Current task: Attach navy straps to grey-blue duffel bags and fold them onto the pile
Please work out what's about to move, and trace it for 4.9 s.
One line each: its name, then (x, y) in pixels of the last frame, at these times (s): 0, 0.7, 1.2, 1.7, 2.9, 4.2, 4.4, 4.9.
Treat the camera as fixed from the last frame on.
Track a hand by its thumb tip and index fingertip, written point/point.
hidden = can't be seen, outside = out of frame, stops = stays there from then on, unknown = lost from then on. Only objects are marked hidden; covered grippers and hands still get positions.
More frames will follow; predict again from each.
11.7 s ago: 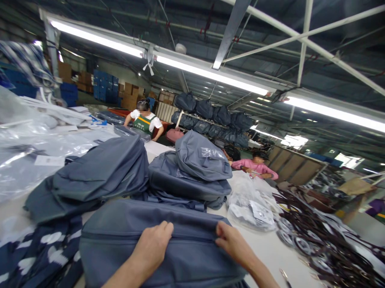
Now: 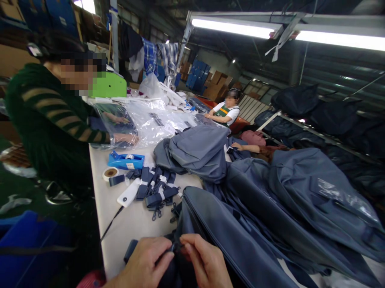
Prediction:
grey-blue duffel bag: (232, 246) (199, 207) (195, 200) (195, 204) (212, 207) (221, 211) stops
navy strap with clips: (156, 260) (151, 217) (150, 212) (150, 214) (175, 227) (173, 222) (166, 218) (174, 226)
left hand: (170, 252)/(169, 260) (170, 194)/(168, 202) (170, 191)/(168, 198) (171, 193)/(169, 202) (198, 219)/(195, 220) (190, 202)/(190, 212) (189, 205)/(190, 211) (193, 212)/(193, 215)
right hand: (187, 248)/(180, 247) (186, 188)/(184, 190) (185, 193)/(183, 190) (192, 194)/(190, 194) (210, 202)/(208, 200) (205, 208)/(203, 210) (202, 207)/(199, 208) (199, 206)/(194, 208)

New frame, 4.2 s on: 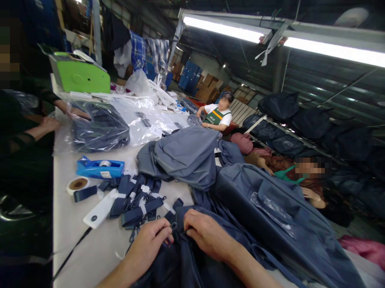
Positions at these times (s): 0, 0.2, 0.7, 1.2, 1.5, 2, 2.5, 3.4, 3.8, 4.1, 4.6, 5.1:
grey-blue duffel bag: (208, 260) (209, 258) (208, 259) (207, 259) (208, 260) (208, 264) (215, 275) outside outside outside outside outside
navy strap with clips: (147, 258) (140, 248) (148, 263) (147, 261) (145, 255) (142, 262) (162, 249) (197, 226) (195, 230) (199, 233) (193, 257) outside
left hand: (172, 227)/(171, 239) (171, 227)/(172, 234) (176, 238)/(175, 241) (177, 230)/(172, 239) (174, 230)/(169, 239) (166, 245)/(168, 245) unknown
right hand: (190, 231)/(187, 236) (187, 230)/(183, 233) (184, 228)/(177, 232) (184, 228)/(178, 231) (187, 227)/(181, 220) (187, 225)/(183, 224) outside/(212, 274) (243, 237)/(241, 213) (263, 273)/(252, 264) outside/(225, 281) (238, 273)/(229, 266) outside

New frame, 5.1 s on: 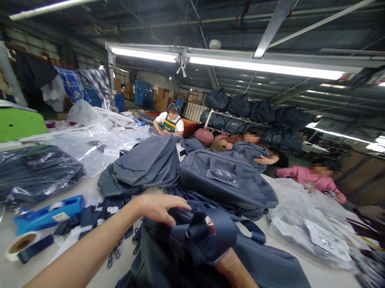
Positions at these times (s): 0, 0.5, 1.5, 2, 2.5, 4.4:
grey-blue duffel bag: (220, 258) (213, 244) (212, 234) (209, 250) (196, 247) (191, 238)
navy strap with clips: (203, 236) (174, 266) (204, 262) (216, 260) (216, 260) hidden
left hand: (176, 224)/(194, 214) (180, 205)/(174, 206) (167, 268)/(170, 267) (172, 221)/(171, 224) outside (137, 197)/(138, 198)
right hand: (194, 232)/(192, 231) (182, 282)/(177, 285) unknown

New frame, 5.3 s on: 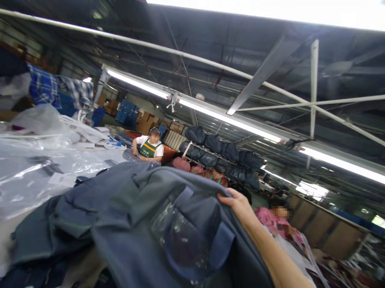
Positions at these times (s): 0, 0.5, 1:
grey-blue duffel bag: (177, 232) (198, 212) (207, 203)

